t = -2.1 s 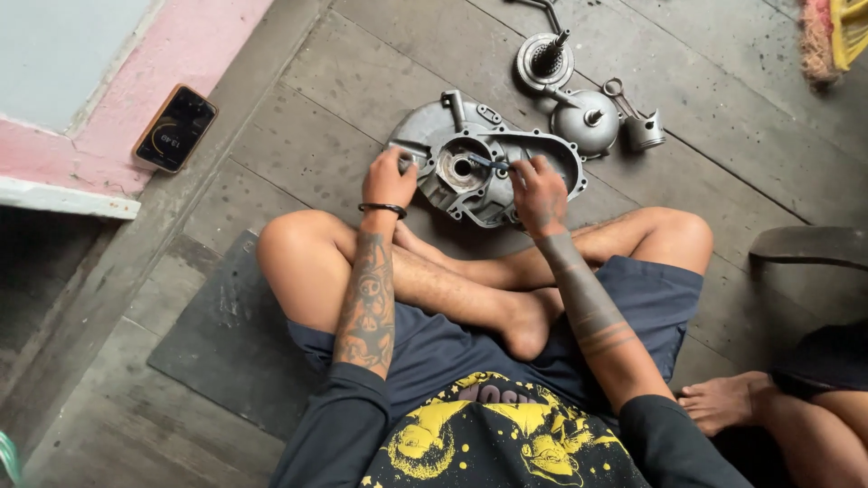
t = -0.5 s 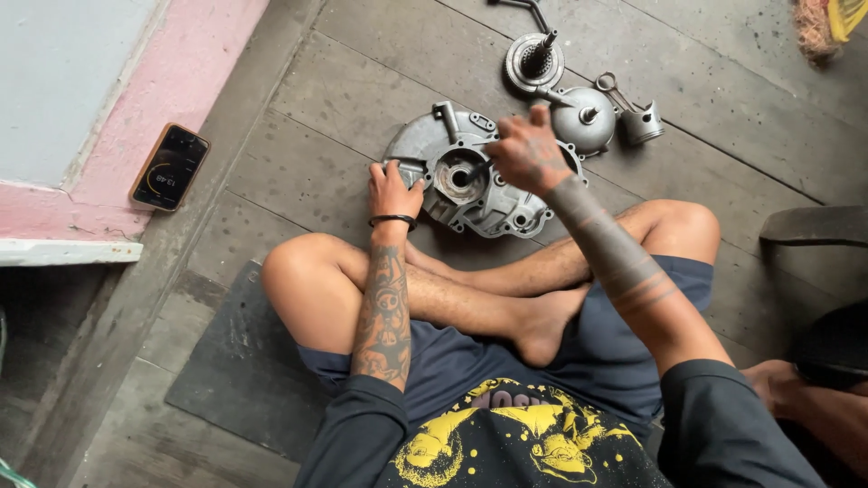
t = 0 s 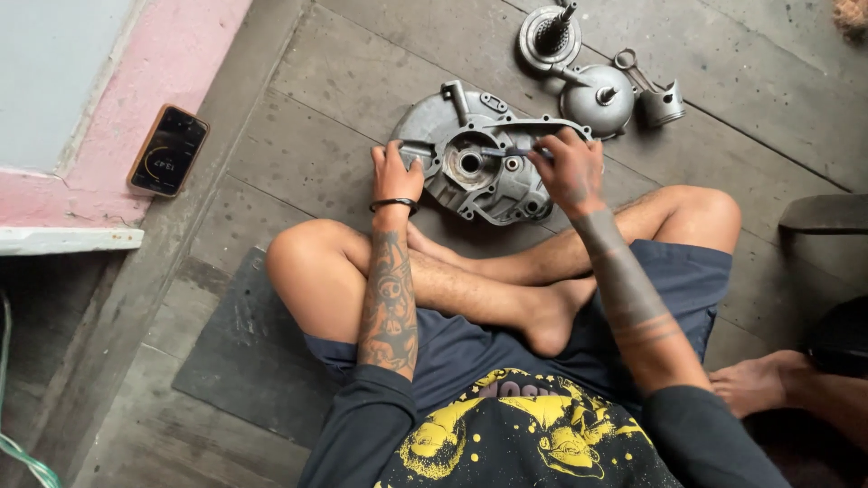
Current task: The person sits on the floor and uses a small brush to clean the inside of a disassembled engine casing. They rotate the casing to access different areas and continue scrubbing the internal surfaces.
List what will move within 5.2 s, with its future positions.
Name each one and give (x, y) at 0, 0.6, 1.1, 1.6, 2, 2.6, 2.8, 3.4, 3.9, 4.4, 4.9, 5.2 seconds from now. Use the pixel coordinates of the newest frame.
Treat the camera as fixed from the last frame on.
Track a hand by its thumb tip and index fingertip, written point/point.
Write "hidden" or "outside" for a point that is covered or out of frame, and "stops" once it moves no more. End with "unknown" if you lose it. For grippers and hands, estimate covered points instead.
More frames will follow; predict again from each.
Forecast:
small blue-handled brush: (513, 152) (527, 183) (489, 206) (489, 200) (505, 197) (531, 233) (453, 250) (431, 191) (450, 200) (626, 178) (606, 175) (601, 176)
left hand: (418, 162)/(401, 146) (410, 161)/(392, 164) (431, 202)/(396, 173) (436, 197)/(418, 198) (447, 192)/(424, 184) (447, 189)/(440, 175) (445, 194)/(442, 176) (447, 197)/(443, 195) (431, 200)/(432, 179) (450, 192)/(442, 179) (448, 188)/(431, 186) (446, 189)/(423, 184)
right hand: (529, 156)/(537, 149) (515, 212)/(542, 182) (494, 230)/(508, 199) (495, 227)/(510, 198) (501, 220)/(521, 195) (522, 221)/(540, 224) (469, 254)/(479, 244) (430, 236)/(443, 220) (437, 250)/(449, 217) (592, 197)/(605, 206) (576, 196)/(588, 190) (573, 199)/(586, 199)

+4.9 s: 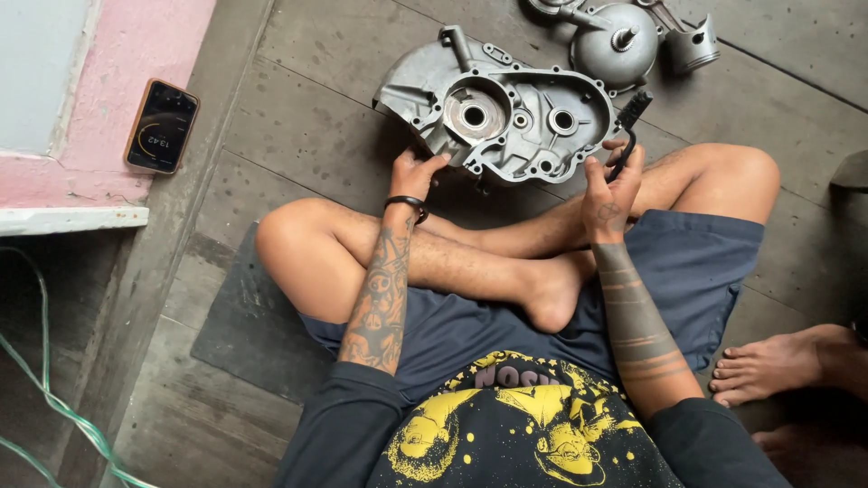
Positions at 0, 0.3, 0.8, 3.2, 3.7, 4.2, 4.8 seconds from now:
silver metal engine casing: (494, 111) (492, 111) (495, 109) (511, 48) (517, 42) stops
small blue-handled brush: (628, 133) (623, 134) (575, 157) hidden hidden (606, 17) (594, 5)
right hand: (592, 158)/(606, 151) (589, 161)/(603, 161) (554, 176)/(575, 179) (596, 25)/(623, 33) (591, 30)/(619, 17) (591, 32)/(610, 5) (587, 45)/outside

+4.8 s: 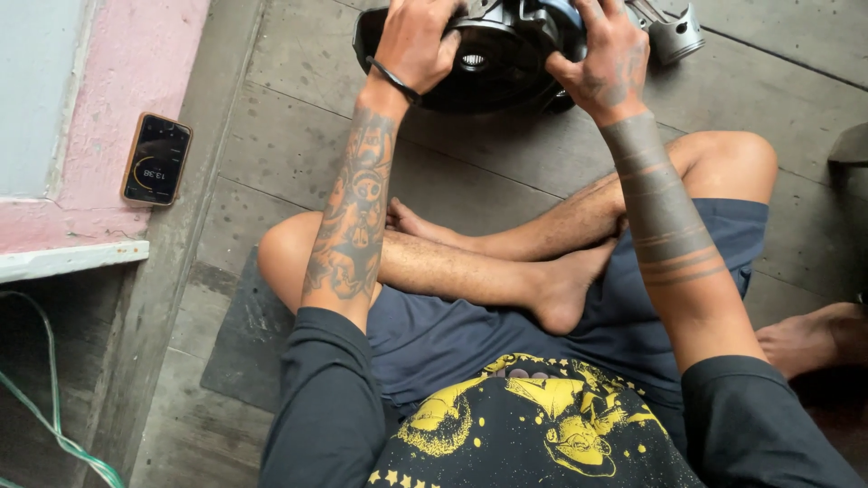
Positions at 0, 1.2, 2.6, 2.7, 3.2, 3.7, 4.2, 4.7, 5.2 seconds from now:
silver metal engine casing: (491, 52) (493, 52) (486, 64) (486, 62) (481, 132) (469, 121) (467, 108) stops
small blue-handled brush: (563, 14) (549, 23) (838, 39) outside (562, 145) (505, 161) (497, 148) (524, 158) (573, 137)
left hand: (455, 33)/(460, 10) (452, 54)/(459, 31) (442, 80)/(449, 29) (439, 82)/(448, 28) (423, 176)/(433, 120) (398, 171)/(420, 125) (404, 153)/(422, 112) (404, 154)/(420, 109) (425, 164)/(403, 110)
right hand: (561, 53)/outside (555, 67)/outside (753, 12)/outside (616, 27)/outside (559, 159)/(554, 132) (524, 168)/(523, 151) (518, 164)/(516, 147) (536, 167)/(534, 165) (591, 146)/(604, 144)

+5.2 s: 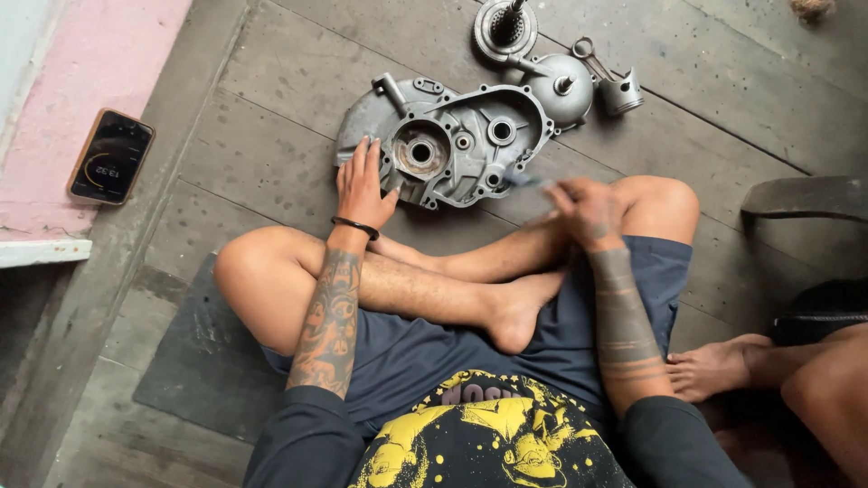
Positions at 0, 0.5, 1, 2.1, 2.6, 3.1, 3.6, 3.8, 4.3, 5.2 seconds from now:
small blue-handled brush: (533, 182) (527, 177) (546, 163) (547, 171) (526, 186) (514, 188) (492, 200) (485, 208) (554, 160) (511, 183)
left hand: (394, 194)/(378, 141) (401, 192)/(383, 145) (404, 196)/(387, 153) (405, 197)/(389, 155) (405, 197)/(389, 154) (407, 198)/(391, 157) (408, 195)/(394, 157) (407, 195)/(392, 156) (398, 184)/(381, 149) (404, 190)/(399, 162)
right hand: (549, 191)/(560, 190) (543, 184)/(550, 179) (562, 166)/(567, 166) (563, 176)/(569, 174) (547, 189)/(552, 186) (533, 190)/(540, 187) (510, 201)/(516, 195) (504, 207)/(509, 201) (569, 178)/(568, 159) (527, 189)/(521, 182)

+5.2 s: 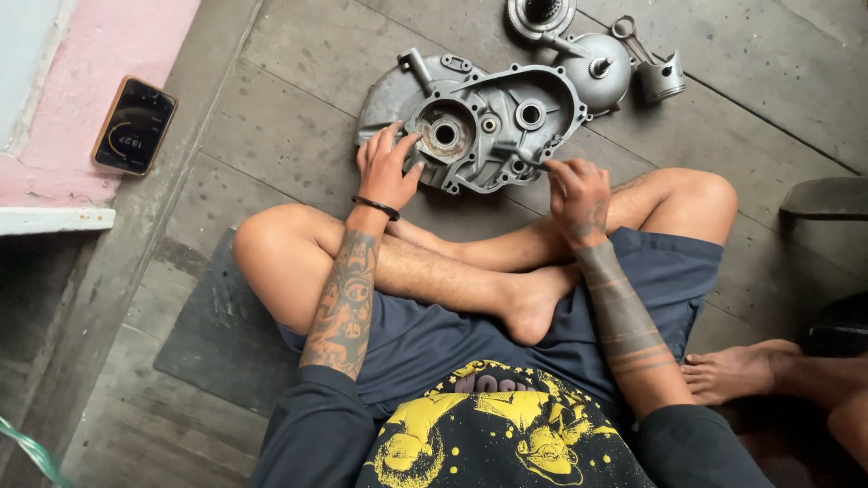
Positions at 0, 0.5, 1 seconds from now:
small blue-handled brush: (534, 164) (572, 156) (570, 155)
left hand: (421, 167)/(417, 137) (422, 167)/(414, 136) (410, 157)/(392, 127)
right hand: (551, 171)/(544, 164) (573, 164)/(578, 153) (575, 159)/(576, 156)

